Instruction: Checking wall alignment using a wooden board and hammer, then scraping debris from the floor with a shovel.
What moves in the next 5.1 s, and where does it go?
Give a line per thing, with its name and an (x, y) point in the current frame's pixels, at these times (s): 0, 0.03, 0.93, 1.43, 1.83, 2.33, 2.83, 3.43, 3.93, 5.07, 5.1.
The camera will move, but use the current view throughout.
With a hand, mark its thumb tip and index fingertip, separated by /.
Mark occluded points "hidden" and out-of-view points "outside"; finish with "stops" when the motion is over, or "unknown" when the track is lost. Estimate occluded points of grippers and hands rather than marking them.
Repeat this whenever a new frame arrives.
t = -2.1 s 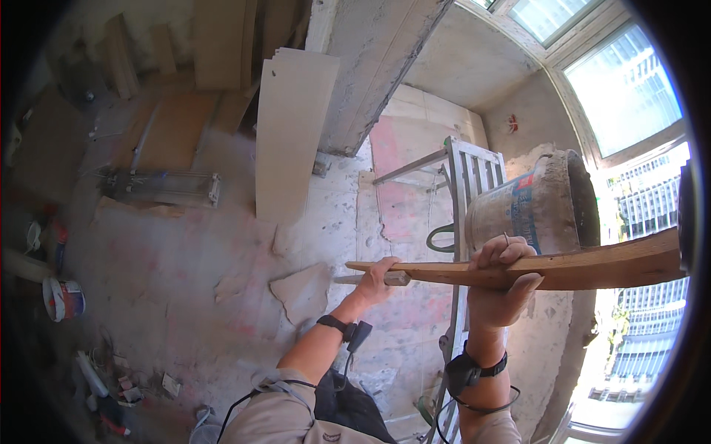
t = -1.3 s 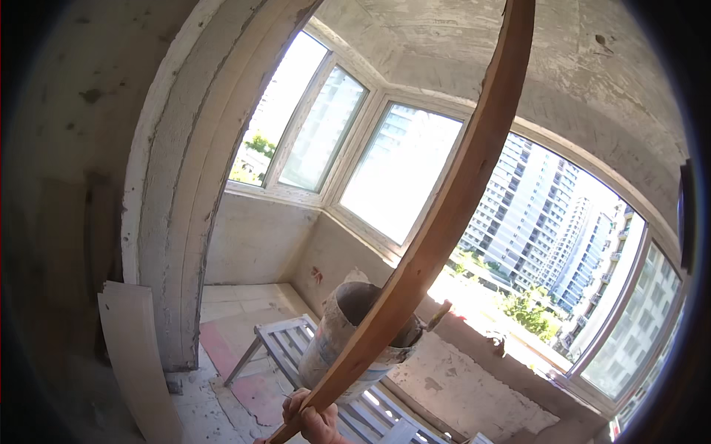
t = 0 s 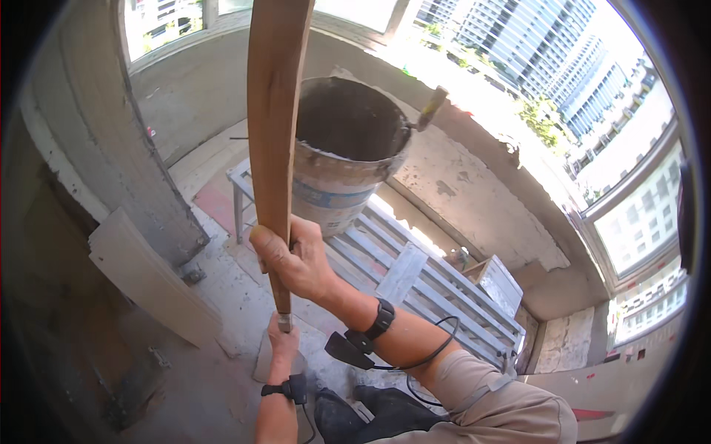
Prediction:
long spliced wooden board: (273, 189) (278, 191) (490, 332) (477, 336) (470, 334) (477, 327) (471, 329) (478, 327) (474, 328) (482, 325) (482, 325)
left hand: (292, 323)/(286, 316) (291, 323)/(286, 317) (369, 361)/(367, 354) (395, 351)/(390, 345) (416, 341)/(409, 337) (419, 333)/(411, 331) (419, 335)/(412, 332) (440, 326)/(433, 326) (441, 324)/(433, 325) (440, 328)/(443, 325) (440, 328)/(443, 325)
right hand: (253, 227)/(258, 241) (261, 227)/(265, 242) (533, 314)/(513, 316) (498, 323)/(484, 328) (501, 323)/(493, 331) (454, 330)/(458, 318) (444, 332)/(443, 330) (443, 331)/(441, 330) (441, 331)/(440, 331) (454, 326)/(454, 321) (454, 328)/(452, 323)

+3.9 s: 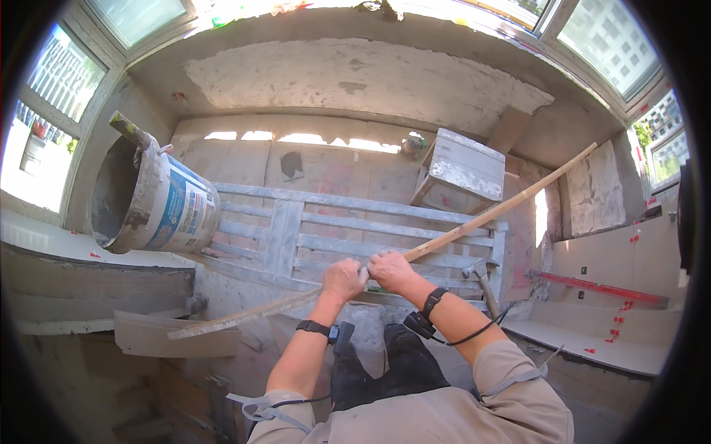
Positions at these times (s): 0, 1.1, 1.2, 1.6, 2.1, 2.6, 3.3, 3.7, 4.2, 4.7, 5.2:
long spliced wooden board: (420, 251) (424, 248) (423, 249) (422, 250) (416, 251) (417, 252) (425, 249) (426, 249) (416, 251) (419, 250) (434, 244)
claw hammer: (487, 287) (487, 287) (487, 287) (487, 287) (483, 275) (489, 281) (401, 287) (407, 287) (398, 288) (400, 284) (406, 281)
left hand: (364, 267)/(357, 271) (363, 274)/(364, 269) (362, 273)/(363, 269) (369, 276)/(370, 271) (368, 272)/(366, 271) (367, 270)/(365, 268) (371, 273)/(368, 271) (372, 273)/(370, 272) (371, 275)/(369, 270) (361, 282)/(354, 274) (358, 279)/(356, 274)
right hand: (377, 270)/(377, 270) (379, 265)/(379, 258) (379, 268)/(377, 261) (383, 281)/(386, 279) (469, 269)/(479, 261) (486, 291)/(493, 286) (398, 303)/(403, 293) (404, 302)/(408, 291) (399, 303)/(404, 296) (399, 300)/(404, 293) (401, 297)/(406, 290)

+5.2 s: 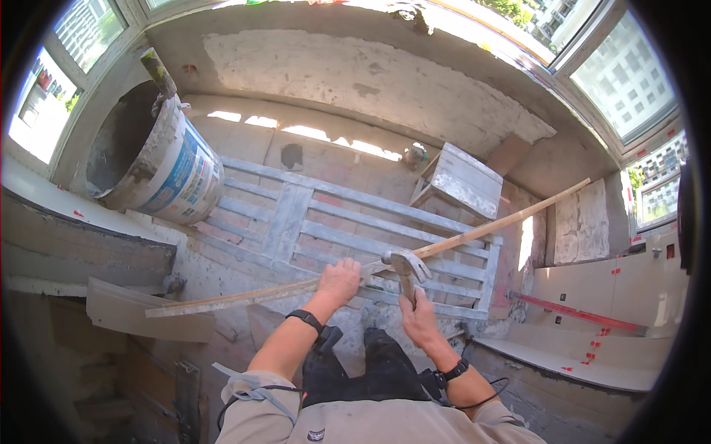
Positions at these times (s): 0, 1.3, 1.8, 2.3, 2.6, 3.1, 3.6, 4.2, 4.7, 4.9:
long spliced wooden board: (431, 250) (422, 256) (414, 254) (413, 256) (417, 251) (404, 248) stops
claw hammer: (407, 280) (398, 284) (414, 302) (395, 286) (394, 284) (444, 347) (419, 403) (391, 414) (389, 411) (388, 402)
left hand: (356, 274)/(354, 269) (353, 274)/(352, 270) (351, 275)/(351, 271) (353, 274)/(353, 269) (355, 272)/(352, 266) (350, 267)/(346, 252) (362, 331)/(360, 326) (340, 273)/(336, 275) (351, 294)/(349, 296) (348, 331)/(349, 328)
right hand: (403, 295)/(408, 288) (397, 301)/(399, 297) (396, 305)/(402, 299) (393, 302)/(401, 301) (390, 300)/(398, 300) (427, 352)/(430, 353) (407, 402)/(408, 406) (383, 415)/(383, 420) (381, 409)/(380, 414) (380, 402)/(380, 406)

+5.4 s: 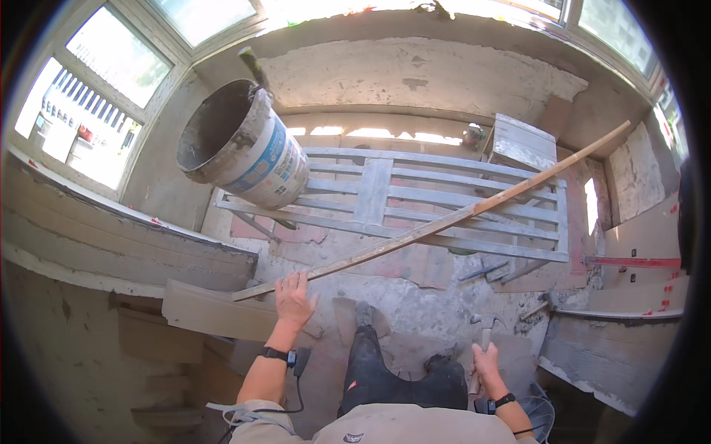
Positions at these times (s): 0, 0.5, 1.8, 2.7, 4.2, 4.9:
long spliced wooden board: (472, 210) (459, 201) (442, 190) (451, 186) (448, 184) (446, 184)
claw hammer: (484, 341) (456, 330) (337, 228) (343, 226) (322, 222) (333, 225)
left hand: (316, 288)/(306, 268) (305, 264)/(300, 256) (318, 227)/(312, 215) (311, 215)/(310, 213) (314, 218)/(312, 212) (295, 227)/(291, 218)
right hand: (473, 344)/(478, 346) (442, 331)/(446, 336) (334, 239)/(345, 243) (337, 241)/(350, 244) (315, 237)/(324, 239) (328, 240)/(338, 243)

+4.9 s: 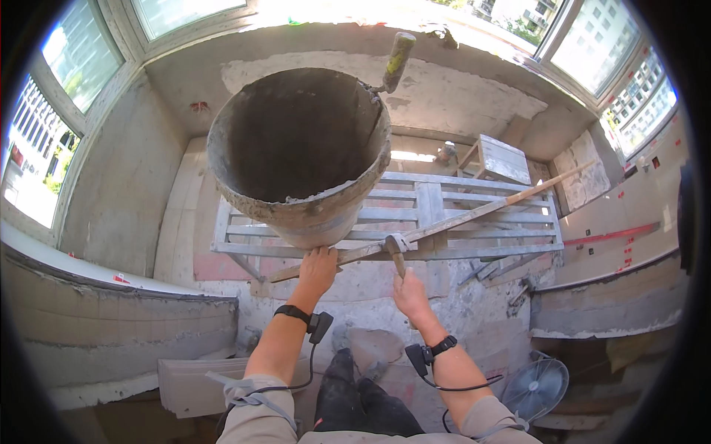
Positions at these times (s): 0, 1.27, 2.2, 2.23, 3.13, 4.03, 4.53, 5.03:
long spliced wooden board: (494, 205) (490, 206) (493, 207) (492, 208) (500, 201) (499, 207) (496, 217) (488, 239)
claw hammer: (398, 256) (413, 249) (387, 263) (388, 266) (417, 275) (497, 252) (492, 236) (487, 225)
left hand: (340, 265)/(332, 255) (341, 264)/(334, 257) (341, 264)/(339, 259) (341, 265)/(339, 260) (341, 268)/(334, 259) (434, 241)/(427, 224) (441, 253)/(417, 260) (420, 321)/(392, 322)
right hand: (397, 273)/(404, 274) (404, 268)/(410, 268) (395, 278)/(402, 272) (395, 278)/(402, 274) (416, 286)/(424, 293) (492, 259)/(493, 264) (490, 242)/(493, 246) (485, 231)/(487, 234)

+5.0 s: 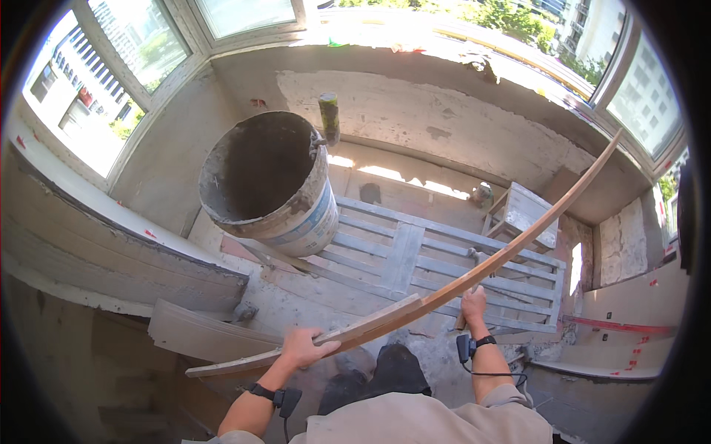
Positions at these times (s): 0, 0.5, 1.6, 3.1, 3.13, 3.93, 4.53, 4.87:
long spliced wooden board: (444, 294) (420, 265) (110, 128) (92, 62) (94, 55) (268, 305) (218, 256) (171, 226)
claw hammer: (472, 277) (407, 258) hidden hidden hidden hidden hidden hidden
left hand: (337, 343)/(322, 335) (311, 358)/(300, 350) (267, 355)/(265, 355) (264, 353)/(264, 352) (264, 353)/(264, 352) (300, 401)/(302, 400) (301, 409)/(303, 407) (287, 399)/(291, 399)
right hand: (467, 284)/(471, 287) (413, 257)/(420, 252) (167, 240)/(171, 236) (197, 297)/(206, 293) (201, 298)/(210, 294) (245, 323)/(259, 325) (204, 279)/(218, 275) (186, 282)/(198, 284)

